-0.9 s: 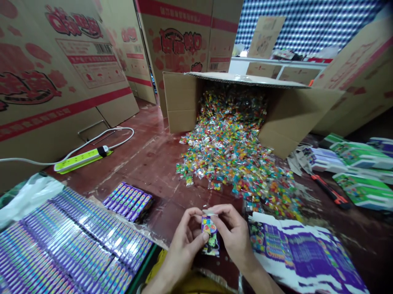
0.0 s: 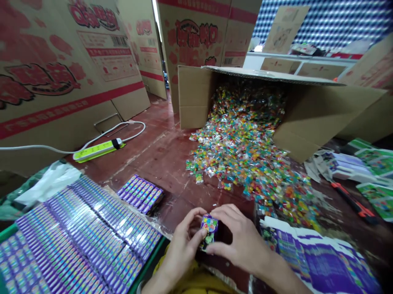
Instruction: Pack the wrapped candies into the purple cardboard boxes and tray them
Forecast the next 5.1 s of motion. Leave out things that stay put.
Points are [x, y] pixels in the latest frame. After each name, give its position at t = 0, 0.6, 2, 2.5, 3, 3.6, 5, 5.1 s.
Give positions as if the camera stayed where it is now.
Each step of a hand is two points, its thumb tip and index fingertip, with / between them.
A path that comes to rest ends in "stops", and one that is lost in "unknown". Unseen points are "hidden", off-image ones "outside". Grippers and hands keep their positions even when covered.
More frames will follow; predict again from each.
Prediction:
purple candy box: [209, 229] [161, 208] [158, 203] stops
purple candy box: hidden hidden [273, 241] [264, 248] [233, 237] [223, 226] [219, 237] [219, 237]
left hand: [208, 229]/[209, 214] [134, 183]/[128, 177] [266, 257]/[257, 218] [264, 246]/[258, 246] [241, 251]/[250, 233] [223, 222]/[220, 219] [216, 232]/[213, 215] [216, 233]/[214, 212]
right hand: [210, 245]/[209, 220] [161, 224]/[169, 194] [280, 221]/[272, 213] [279, 223]/[276, 227] [249, 251]/[239, 229] [232, 222]/[232, 239] [220, 215]/[225, 220] [220, 213]/[226, 220]

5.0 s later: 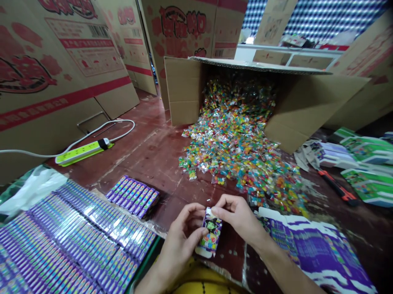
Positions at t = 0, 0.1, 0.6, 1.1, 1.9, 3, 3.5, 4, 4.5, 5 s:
purple candy box: [211, 232] [211, 232] [201, 234] [183, 216] [211, 217] [217, 227] [216, 229] [214, 228] [199, 221] [153, 210]
wrapped candy: hidden hidden hidden [199, 175] [212, 200] hidden hidden hidden hidden hidden
left hand: [207, 228]/[204, 211] [207, 229]/[205, 208] [199, 224]/[194, 219] [183, 222]/[182, 213] [209, 223]/[210, 216] [219, 228]/[215, 212] [214, 226]/[206, 211] [213, 229]/[210, 205] [200, 220]/[199, 207] [121, 177]/[116, 174]
right hand: [211, 210]/[216, 214] [211, 208]/[217, 214] [203, 204]/[203, 201] [201, 176]/[196, 174] [216, 201]/[210, 207] [224, 215]/[221, 216] [216, 215]/[221, 213] [213, 209]/[217, 215] [202, 238]/[196, 205] [148, 230]/[161, 198]

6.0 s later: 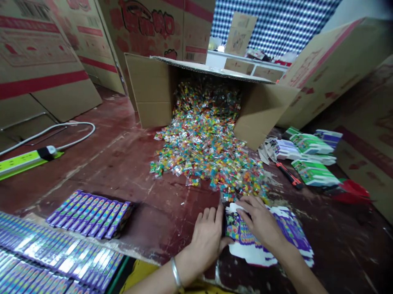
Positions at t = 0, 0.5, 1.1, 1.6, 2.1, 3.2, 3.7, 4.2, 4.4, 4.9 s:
purple candy box: [234, 225] [235, 227] [222, 236] [208, 249] [201, 247] [191, 234] [187, 241] [185, 242] [182, 244] [170, 216]
left hand: [232, 241]/[223, 206] [229, 240]/[221, 208] [223, 247]/[222, 233] [215, 276]/[225, 249] [207, 253]/[214, 238] [190, 230]/[190, 218] [186, 230]/[179, 216] [186, 234]/[184, 212] [184, 231]/[185, 219] [170, 222]/[162, 210]
right hand: [240, 208]/[235, 204] [236, 216]/[231, 212] [227, 225]/[227, 231] [218, 255]/[212, 253] [213, 265]/[203, 251] [198, 220]/[195, 221] [191, 220]/[194, 221] [188, 215]/[194, 221] [188, 225]/[187, 230] [232, 198]/[231, 194]

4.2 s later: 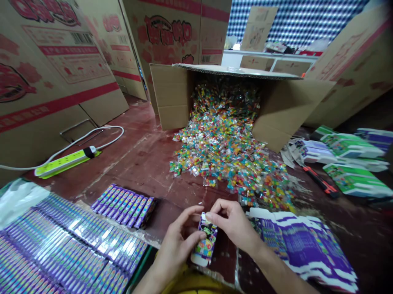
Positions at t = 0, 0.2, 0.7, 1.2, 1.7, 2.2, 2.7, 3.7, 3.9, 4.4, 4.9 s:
purple candy box: [205, 240] [203, 241] [190, 213] [203, 218] [207, 216] [211, 225] [209, 232] [185, 223] [162, 220] [142, 216] [147, 216]
wrapped candy: hidden hidden [245, 198] [229, 192] [208, 203] hidden hidden hidden hidden hidden hidden
left hand: [206, 233]/[204, 211] [204, 230]/[204, 218] [191, 219]/[182, 207] [203, 228]/[203, 218] [209, 226]/[209, 218] [211, 229]/[206, 212] [208, 228]/[198, 213] [171, 214]/[167, 197] [127, 206]/[122, 195] [106, 203]/[98, 196] [125, 204]/[106, 190]
right hand: [208, 214]/[214, 220] [208, 224]/[207, 228] [252, 201]/[251, 197] [228, 194]/[233, 198] [214, 200]/[213, 201] [215, 216]/[213, 214] [209, 215]/[213, 216] [187, 241]/[186, 205] [160, 239]/[166, 199] [125, 244]/[150, 199] [156, 236]/[172, 195]

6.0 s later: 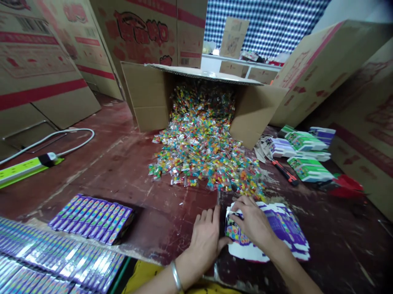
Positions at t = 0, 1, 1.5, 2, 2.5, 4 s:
purple candy box: [234, 226] [184, 225] [185, 224] [181, 233] [178, 238] [169, 221]
left hand: [229, 241]/[220, 211] [192, 227]/[197, 223] [181, 221]/[174, 205] [180, 227]/[176, 217] [177, 232]/[173, 216] [174, 229]/[173, 223]
right hand: [234, 214]/[233, 215] [198, 233]/[199, 211] [189, 219]/[190, 204] [189, 215]/[190, 214] [180, 215]/[186, 218] [188, 183]/[190, 183]

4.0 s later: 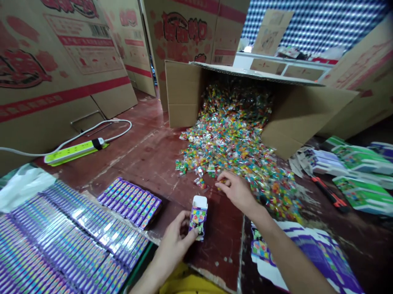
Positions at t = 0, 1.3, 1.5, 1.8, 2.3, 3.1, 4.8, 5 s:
purple candy box: [198, 220] [207, 236] [205, 234] [206, 233] [195, 229] [155, 219] hidden hidden
left hand: [201, 229]/[199, 222] [207, 231]/[196, 215] [204, 232]/[195, 214] [204, 235]/[200, 211] [196, 225]/[191, 210] [115, 188]/[109, 183] unknown
right hand: [217, 184]/[218, 184] [210, 217]/[213, 214] [204, 218]/[209, 216] [204, 214]/[211, 218] [203, 251]/[201, 207] [143, 245]/[162, 200] [217, 218]/[217, 199] [313, 248]/[330, 227]

